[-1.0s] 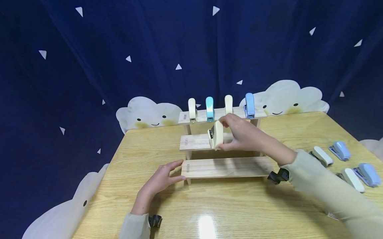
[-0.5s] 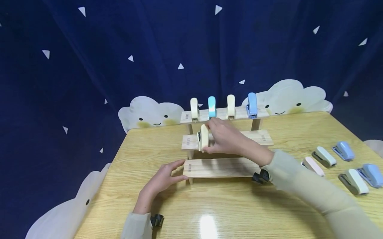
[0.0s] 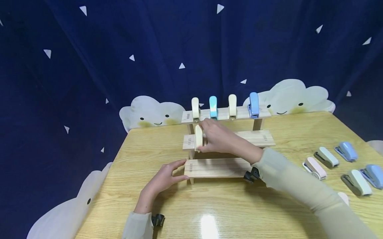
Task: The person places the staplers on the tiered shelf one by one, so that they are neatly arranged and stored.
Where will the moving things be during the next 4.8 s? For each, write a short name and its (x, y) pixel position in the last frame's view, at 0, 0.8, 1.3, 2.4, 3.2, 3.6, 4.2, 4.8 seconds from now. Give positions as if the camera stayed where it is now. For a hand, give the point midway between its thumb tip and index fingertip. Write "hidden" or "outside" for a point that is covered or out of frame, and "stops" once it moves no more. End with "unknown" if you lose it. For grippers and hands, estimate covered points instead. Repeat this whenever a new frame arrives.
pink stapler: (315, 168) (315, 168) (315, 168) (314, 167) (310, 161) (302, 151) (270, 138) (239, 136)
right hand: (200, 138) (211, 134) (272, 131) (315, 168) (313, 162) (307, 153) (275, 140) (243, 137)

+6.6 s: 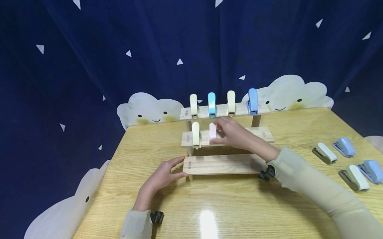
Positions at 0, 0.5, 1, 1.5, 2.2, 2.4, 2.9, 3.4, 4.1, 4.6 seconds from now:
pink stapler: (342, 205) (342, 205) (342, 205) (342, 205) (339, 200) (340, 200) (335, 194) (321, 177) (275, 143) (245, 133)
right hand: (213, 133) (235, 129) (288, 141) (318, 170) (337, 199) (337, 201) (335, 196) (324, 180) (276, 144) (248, 134)

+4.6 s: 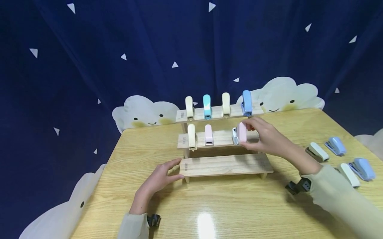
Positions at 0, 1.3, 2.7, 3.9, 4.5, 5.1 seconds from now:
pink stapler: (239, 134) (229, 133) stops
pale blue and gray stapler: (318, 152) (318, 152) (318, 152) (315, 151) (296, 138) (269, 130)
right hand: (243, 134) (230, 132) (317, 145) (318, 151) (300, 140) (275, 131)

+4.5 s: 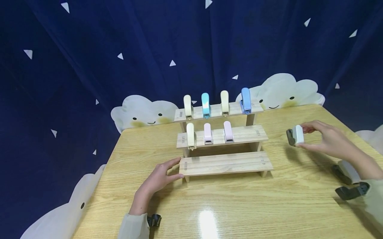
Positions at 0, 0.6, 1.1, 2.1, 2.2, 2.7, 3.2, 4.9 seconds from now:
pale blue and gray stapler: (296, 135) (268, 128) (252, 130) stops
right hand: (300, 137) (275, 129) (257, 130) (259, 127) (265, 127) (297, 137) (327, 155) (347, 172)

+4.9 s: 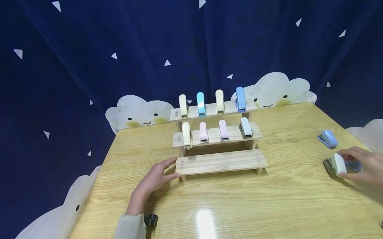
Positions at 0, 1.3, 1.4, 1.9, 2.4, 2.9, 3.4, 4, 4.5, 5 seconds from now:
white and gray stapler: (335, 165) (284, 147) (279, 147) (251, 150) (226, 152) (208, 158) (199, 161) (195, 162) stops
right hand: (338, 167) (292, 149) (286, 149) (256, 150) (231, 153) (211, 158) (201, 161) (195, 161) (197, 159) (237, 137)

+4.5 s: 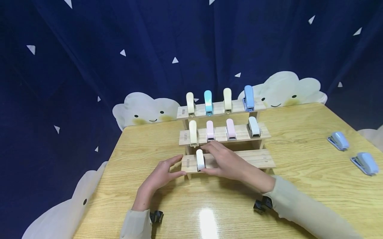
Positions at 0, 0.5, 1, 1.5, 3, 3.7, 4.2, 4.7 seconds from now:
blue stapler: (366, 163) (366, 163) (366, 163) (366, 163) (361, 159) (325, 153) (299, 150) (265, 154)
right hand: (203, 157) (245, 137) (309, 136) (344, 147) (358, 160) (327, 155) (302, 152) (264, 154)

